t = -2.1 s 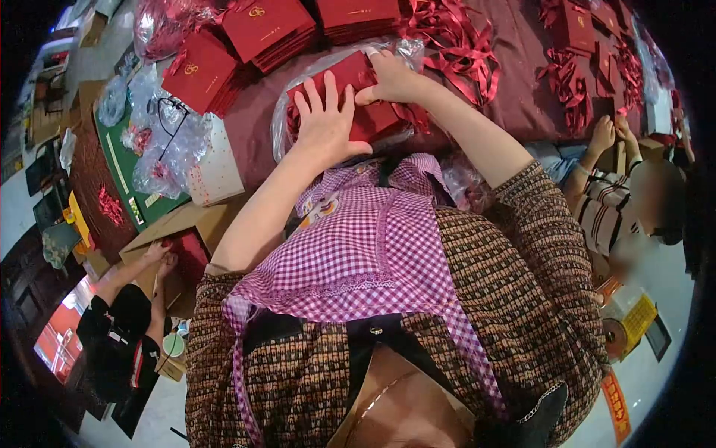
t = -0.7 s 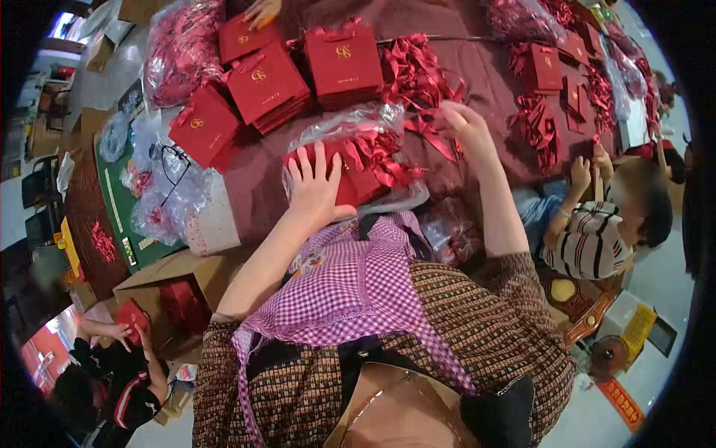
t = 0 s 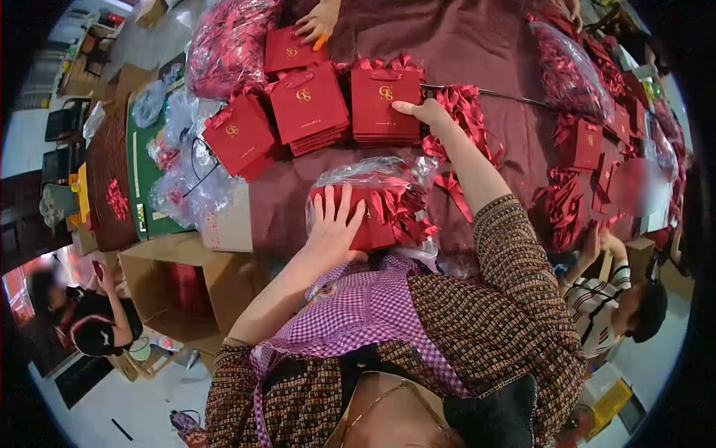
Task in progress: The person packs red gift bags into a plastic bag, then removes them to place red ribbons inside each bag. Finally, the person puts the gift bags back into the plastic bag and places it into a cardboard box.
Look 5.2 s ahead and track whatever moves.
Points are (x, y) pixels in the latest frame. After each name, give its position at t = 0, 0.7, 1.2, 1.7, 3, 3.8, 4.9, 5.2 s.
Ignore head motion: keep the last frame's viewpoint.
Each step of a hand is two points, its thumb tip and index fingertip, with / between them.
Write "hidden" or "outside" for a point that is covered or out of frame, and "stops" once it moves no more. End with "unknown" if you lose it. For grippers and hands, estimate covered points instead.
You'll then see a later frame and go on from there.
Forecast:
stack of red gift bags with ribbon handles: (386, 104) (382, 99) (383, 110) (399, 103) (329, 245) (335, 231) (357, 222) (352, 222)
clear plastic bag: (373, 204) (373, 204) (373, 204) (373, 204) hidden hidden (364, 189) (365, 184)
right hand: (393, 105)/(408, 108) (399, 100)/(402, 89) (403, 109)/(411, 90) (420, 88)/(427, 71) (359, 223)/(347, 204) (359, 216)/(342, 185) (351, 186)/(353, 170) (373, 166)/(370, 154)

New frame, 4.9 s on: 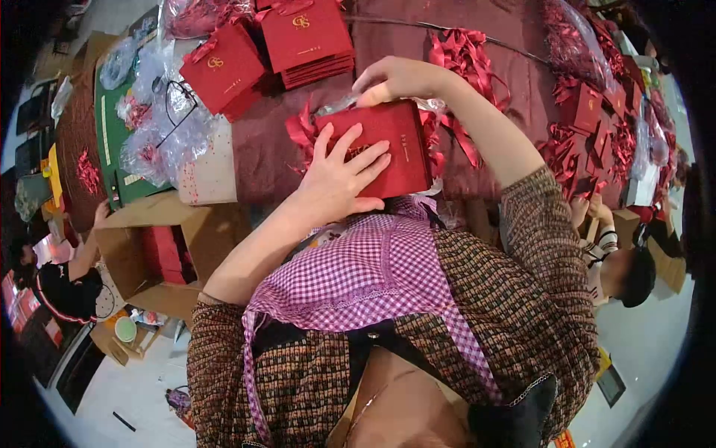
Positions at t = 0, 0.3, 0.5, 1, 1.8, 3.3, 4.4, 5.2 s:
stack of red gift bags with ribbon handles: (375, 149) (367, 150) (367, 152) (372, 150) (379, 147) (353, 149) stops
clear plastic bag: (364, 125) (363, 122) (361, 123) (374, 103) (422, 124) (419, 134) (380, 130) (340, 148)
left hand: (375, 206)/(384, 159) (370, 204)/(381, 158) (370, 203)/(381, 158) (376, 197)/(383, 155) (373, 189)/(383, 147) (356, 101)/(348, 99) (282, 139)/(285, 139) (260, 114)/(263, 116)
right hand: (364, 112)/(361, 98) (384, 95)/(379, 84) (376, 97)/(375, 91) (399, 84)/(393, 66) (476, 107)/(472, 106) (380, 146)/(370, 125) (382, 143)/(372, 124) (376, 151)/(366, 125)

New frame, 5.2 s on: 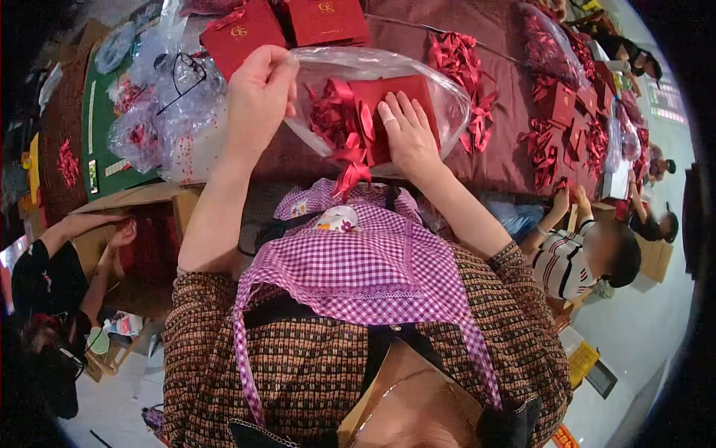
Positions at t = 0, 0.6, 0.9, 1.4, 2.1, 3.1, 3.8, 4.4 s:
stack of red gift bags with ribbon handles: (386, 119) (399, 127) (389, 127) stops
clear plastic bag: (375, 110) (383, 131) (366, 124) stops
left hand: (298, 64)/(299, 69) (302, 167)/(301, 166) (235, 122)/(246, 85) (377, 120)/(380, 92) (373, 155)/(371, 99) (370, 125)/(365, 109) (227, 42)/(228, 46) (225, 39)/(224, 38)

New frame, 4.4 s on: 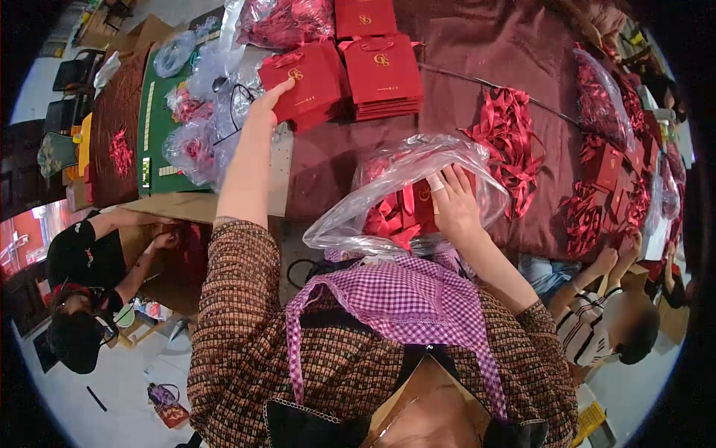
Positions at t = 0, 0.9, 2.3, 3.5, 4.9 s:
stack of red gift bags with ribbon handles: (304, 84) (313, 88) (306, 130) (300, 138) (452, 213)
left hand: (292, 80)/(291, 77) (303, 82)/(298, 77) (292, 141)/(282, 124) (276, 158)/(278, 145) (422, 192)/(440, 171)

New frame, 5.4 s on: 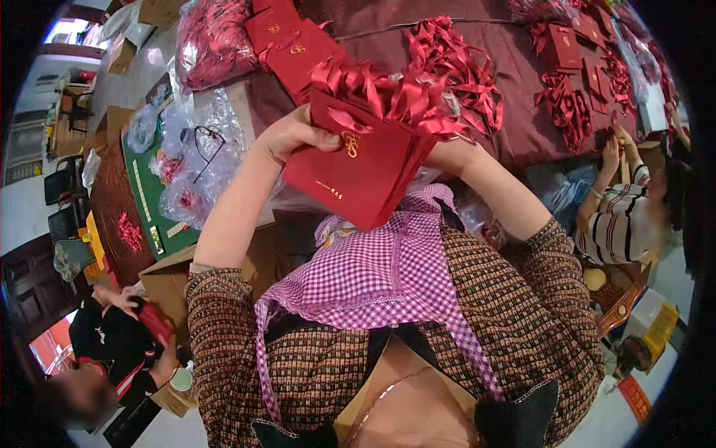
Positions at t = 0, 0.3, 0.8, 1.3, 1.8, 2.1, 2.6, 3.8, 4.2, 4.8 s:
stack of red gift bags with ribbon handles: (360, 151) (353, 150) (349, 156) (358, 159) (372, 182) (377, 185) (372, 189) (380, 171) (382, 166) (376, 147)
clear plastic bag: (338, 171) (338, 171) (338, 171) (338, 171) (338, 171) (338, 171) (338, 171) (343, 154) (347, 143) (351, 129)
left hand: (336, 142)/(353, 116) (326, 139)/(348, 111) (327, 151)/(349, 123) (346, 156)/(371, 132) (373, 169)/(378, 112) (372, 181)/(356, 122) (328, 136)/(320, 111) (321, 86)/(315, 85) (406, 204)/(396, 144) (401, 201)/(393, 136)
right hand: (422, 140)/(406, 120) (425, 152)/(408, 133) (434, 162)/(420, 142) (428, 134)/(402, 101) (379, 168)/(351, 101) (390, 183)/(364, 113) (388, 183)/(371, 128) (387, 148)/(380, 104) (400, 122)/(382, 98) (362, 95)/(378, 84)

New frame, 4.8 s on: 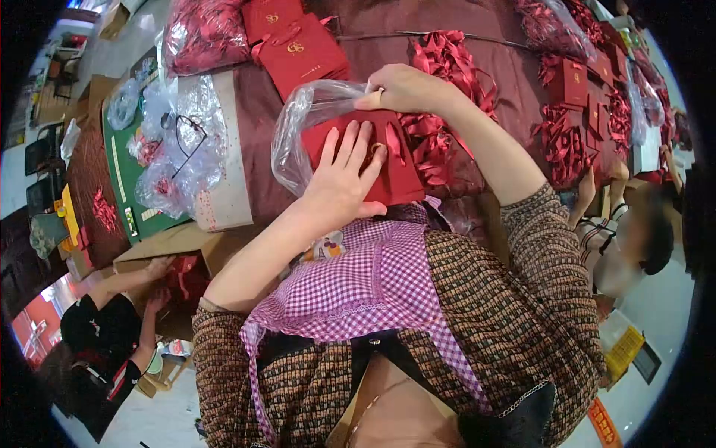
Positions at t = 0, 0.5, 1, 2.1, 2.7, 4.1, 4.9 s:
stack of red gift bags with ribbon handles: (364, 157) (361, 146) (362, 141) (377, 133) (368, 126) (369, 141) (384, 139)
clear plastic bag: (341, 137) (335, 130) (369, 115) (413, 143) (404, 127) (361, 151) (383, 143)
left hand: (381, 212)/(381, 149) (374, 203)/(377, 142) (370, 197)/(371, 136) (381, 182)/(382, 127) (385, 169)/(387, 120) (305, 174)/(306, 191) (376, 147)/(375, 117)
right hand: (358, 104)/(374, 96) (367, 93)/(369, 82) (401, 68)/(402, 70) (486, 141)/(483, 126) (380, 131)/(371, 108) (376, 138)/(369, 118) (385, 141)/(377, 119)

